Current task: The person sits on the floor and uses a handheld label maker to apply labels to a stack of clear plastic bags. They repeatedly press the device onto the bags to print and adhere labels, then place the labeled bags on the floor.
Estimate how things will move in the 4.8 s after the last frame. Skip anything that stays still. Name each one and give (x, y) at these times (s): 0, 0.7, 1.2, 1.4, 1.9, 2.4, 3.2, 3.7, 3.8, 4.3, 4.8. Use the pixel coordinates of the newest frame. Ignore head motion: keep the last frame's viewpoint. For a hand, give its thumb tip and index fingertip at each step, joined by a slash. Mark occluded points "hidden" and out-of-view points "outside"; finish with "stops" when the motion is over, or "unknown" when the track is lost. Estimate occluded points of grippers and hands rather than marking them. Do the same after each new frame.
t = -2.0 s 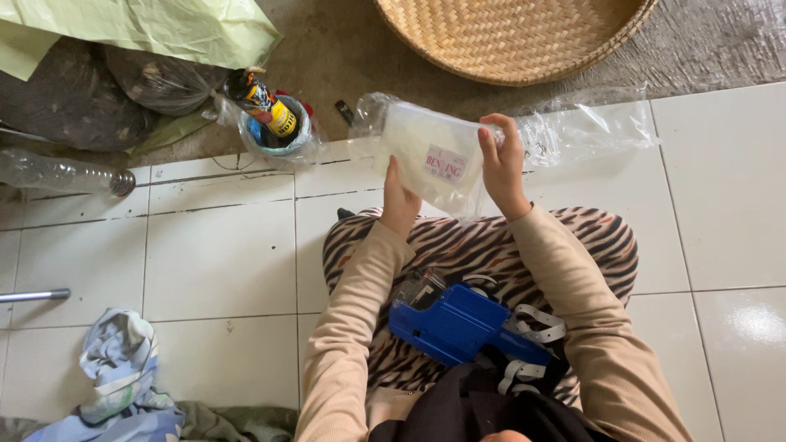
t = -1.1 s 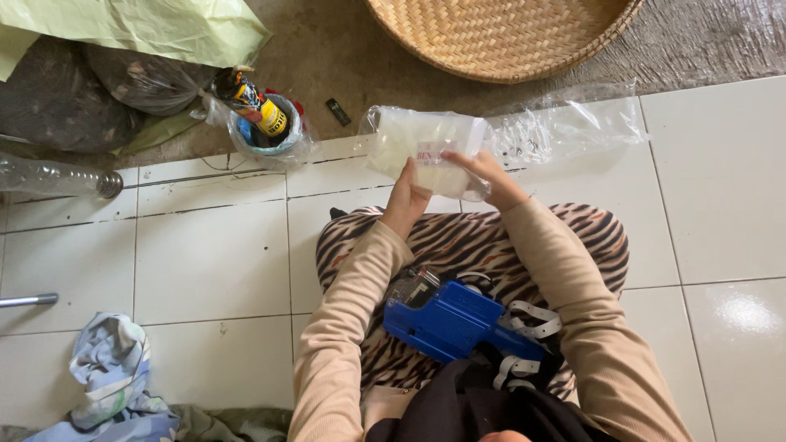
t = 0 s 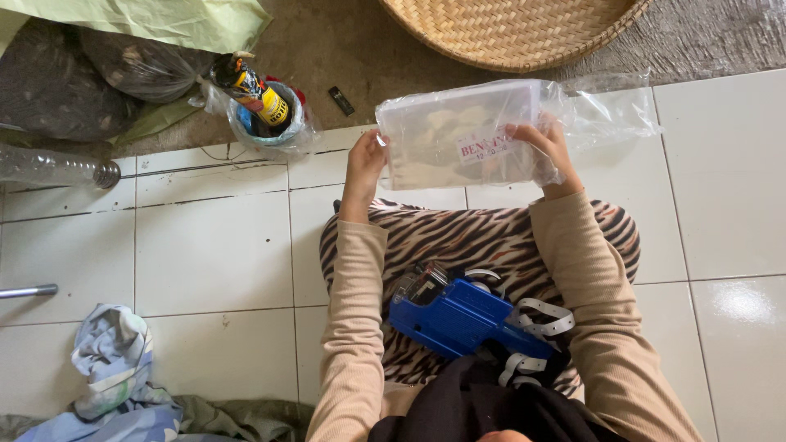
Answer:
stack of clear plastic bags: (457, 138) (455, 135) (454, 151) (448, 144) (453, 137) (386, 133) (410, 134) (393, 165) (387, 169) (342, 248) (355, 272)
clear plastic outer wrapper: (472, 135) (469, 132) (468, 146) (460, 140) (496, 125) (634, 84) (611, 125) stops
paper slip with pink print: (484, 146) (486, 138) (483, 154) (476, 149) (496, 129) (426, 111) (515, 125) (528, 127) stops
left hand: (384, 139)/(388, 133) (378, 149)/(389, 136) (388, 166)/(392, 145) (393, 155)/(395, 140) (414, 149)/(405, 131) (359, 146)/(341, 131) (374, 152)/(361, 139) (354, 192)/(344, 175) (354, 194)/(341, 178) (318, 281)/(308, 267) (331, 305)/(316, 294)
right hand: (512, 131)/(505, 115) (521, 120)/(513, 113) (513, 130)/(504, 120) (516, 119)/(502, 120) (575, 90)/(560, 102) (723, 108)/(769, 114) (509, 119)/(534, 88) (490, 130)/(485, 121) (492, 148)/(486, 140) (527, 355)/(523, 343) (486, 371)/(494, 341)

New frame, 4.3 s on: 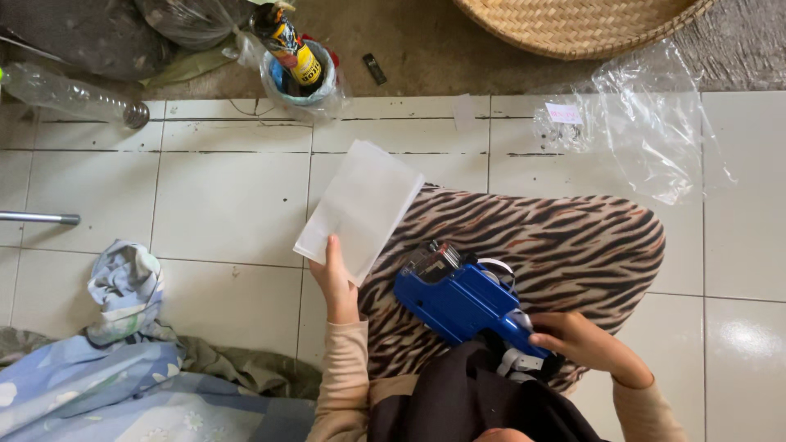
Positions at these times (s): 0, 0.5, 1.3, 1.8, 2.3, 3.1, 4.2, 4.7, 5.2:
stack of clear plastic bags: (361, 210) (366, 241) (367, 237) (375, 232) (376, 234) (377, 237) (367, 239) stops
blue handheld label gun: (457, 298) (452, 304) (452, 299) (692, 279) (698, 272) (706, 262) (410, 276) (461, 285) (417, 289)
single clear plastic bag: hidden hidden hidden hidden hidden hidden (371, 258) (319, 234) (227, 213)
left hand: (334, 239)/(324, 225) (342, 264)/(328, 253) (340, 261)/(329, 247) (347, 257)/(337, 246) (349, 257)/(338, 245) (339, 262)/(319, 247) (322, 244)/(319, 248) (269, 247)/(254, 241) (332, 257)/(329, 258)
right hand: (530, 340)/(527, 328) (487, 349)/(499, 322) (487, 345)/(483, 332) (616, 287)/(627, 267) (775, 298)/outside (618, 312)/(626, 294) (429, 321)/(443, 300) (470, 338)/(470, 326) (449, 334)/(454, 308)

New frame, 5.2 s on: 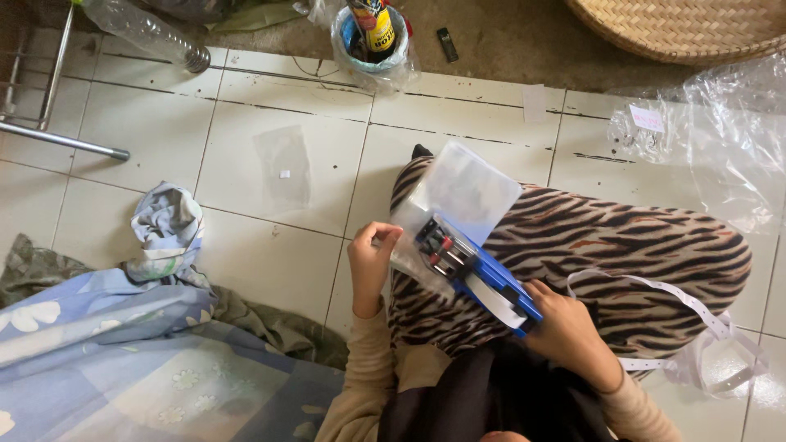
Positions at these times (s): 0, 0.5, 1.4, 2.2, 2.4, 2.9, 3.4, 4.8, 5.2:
blue handheld label gun: (475, 275) (518, 274) (526, 267) (515, 271) (486, 275) (538, 282) (469, 281) (534, 291) (521, 283)
single clear plastic bag: (427, 246) (408, 226) hidden hidden hidden hidden hidden hidden hidden
single clear plastic bag: hidden hidden hidden hidden (438, 236) (380, 215) (330, 191) stops
left hand: (397, 228)/(392, 229) (374, 226)/(371, 224) (323, 229)/(309, 222) (399, 242)/(393, 238) (404, 245)/(398, 241) (348, 231)/(340, 229) (401, 236)/(392, 235) (363, 232)/(359, 232) (378, 245)/(358, 227)
right hand: (511, 325)/(519, 299) (532, 331)/(533, 305) (531, 332)/(528, 318) (527, 331)/(525, 315) (507, 329)/(512, 314) (545, 337)/(544, 320) (500, 329)/(504, 299) (556, 348)/(560, 329) (540, 342)/(539, 325)

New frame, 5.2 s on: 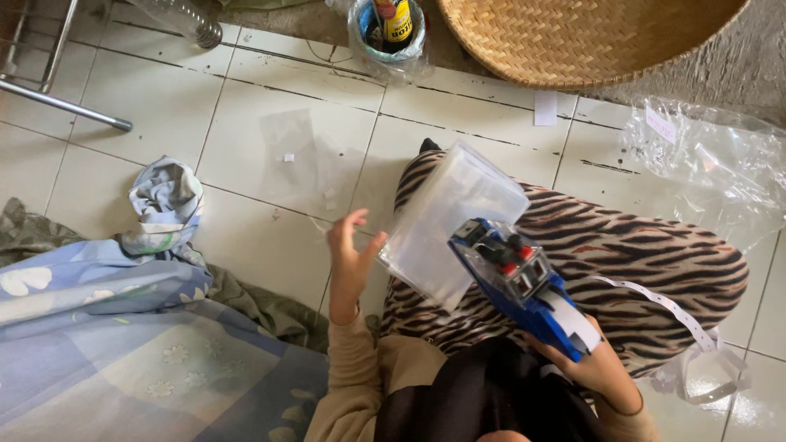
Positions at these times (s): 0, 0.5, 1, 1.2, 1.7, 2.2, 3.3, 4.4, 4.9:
blue handheld label gun: (518, 282) (511, 299) (468, 285) (498, 298) (492, 276) (479, 285) (472, 305) (491, 312) (490, 302)
single clear plastic bag: hidden (441, 236) (439, 236) (426, 231) (329, 175) (329, 175) hidden hidden hidden
left hand: (379, 235)/(361, 215) (408, 236)/(400, 230) (416, 236)/(408, 233) (396, 229)/(391, 226) (410, 243)/(394, 227) (406, 235)/(404, 233) (412, 246)/(407, 244) (399, 245)/(391, 248) (422, 268)/(409, 249)
right hand: (533, 342)/(533, 326) (532, 349)/(534, 328) (499, 339)/(502, 319) (518, 352)/(520, 325) (507, 337)/(509, 321) (500, 337)/(507, 313) (516, 355)/(515, 327) (524, 368)/(523, 332) (513, 358)/(512, 339)

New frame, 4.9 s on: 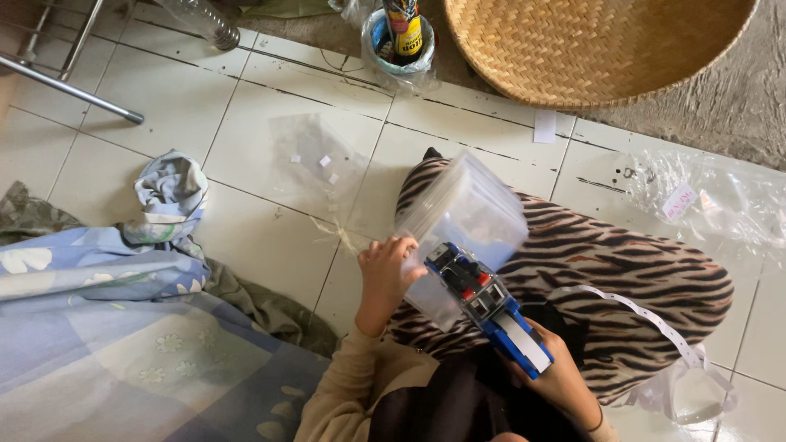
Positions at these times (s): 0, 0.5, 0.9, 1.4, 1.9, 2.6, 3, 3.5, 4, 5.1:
stack of clear plastic bags: (462, 228) (462, 228) (462, 228) (462, 228) (462, 228) (462, 228) (462, 228) (462, 228) (462, 228) (462, 268)
blue handheld label gun: (485, 303) (472, 310) (505, 306) (483, 315) (506, 307) (481, 312) (531, 311) (481, 309) (552, 293) (530, 251)
single clear plastic bag: hidden (437, 250) (366, 212) (340, 186) (340, 186) (340, 186) hidden hidden hidden hidden
single clear plastic bag: hidden hidden hidden hidden hidden (439, 252) (356, 212) (330, 186) (330, 186) hidden
single clear plastic bag: hidden hidden hidden hidden hidden hidden hidden (440, 256) (364, 220) (328, 190)
left hand: (421, 267)/(409, 248) (414, 251)/(406, 250) (363, 215)/(350, 209) (418, 242)/(410, 241) (396, 249)/(381, 224) (412, 245)/(410, 242) (355, 225)/(337, 211) (418, 250)/(412, 248) (339, 205)/(336, 204) (438, 280)/(420, 218)
right hand: (505, 359)/(505, 340) (513, 362)/(513, 335) (520, 367)/(522, 347) (517, 364)/(520, 341) (515, 359)/(520, 353) (513, 361)/(519, 339) (534, 363)/(538, 337) (509, 359)/(511, 332) (543, 347)/(544, 332) (473, 291)/(475, 281)

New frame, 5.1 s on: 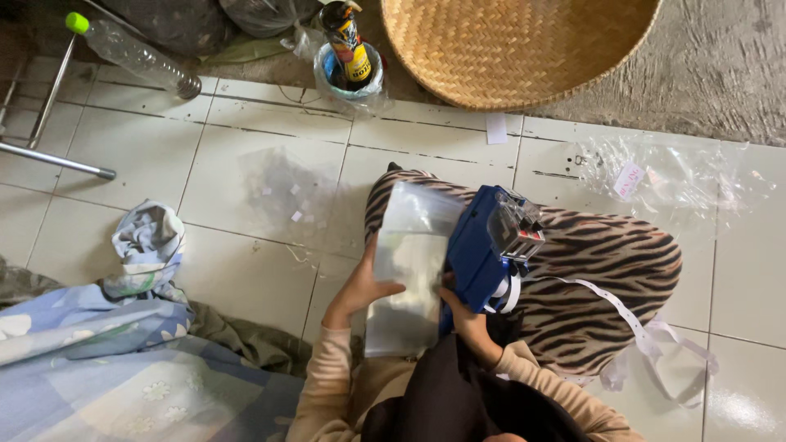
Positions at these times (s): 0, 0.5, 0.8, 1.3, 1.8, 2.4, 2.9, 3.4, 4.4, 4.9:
stack of clear plastic bags: (410, 268) (396, 257) (409, 219) (423, 224) (423, 232) (419, 225) (420, 223) (419, 214) (403, 230) (409, 219)
blue handheld label gun: (491, 246) (496, 244) (490, 246) (492, 246) (490, 247) (489, 248) (491, 247) (493, 249) (523, 247) (449, 256)
left hand: (405, 285)/(380, 229) (390, 259)/(372, 233) (403, 214)/(389, 180) (416, 222)/(380, 172) (406, 311)/(369, 252) (389, 273)/(370, 233) (379, 256)/(372, 225) (380, 220)/(365, 207) (365, 232)/(353, 220) (371, 225)/(361, 210)
right hand: (443, 291)/(445, 282) (456, 297)/(461, 285) (454, 296)/(456, 287) (454, 297)/(459, 295) (453, 299)/(457, 296) (454, 299)/(454, 285) (455, 299)/(454, 287) (456, 297)/(454, 291) (494, 308)/(491, 296) (473, 311)/(484, 302)

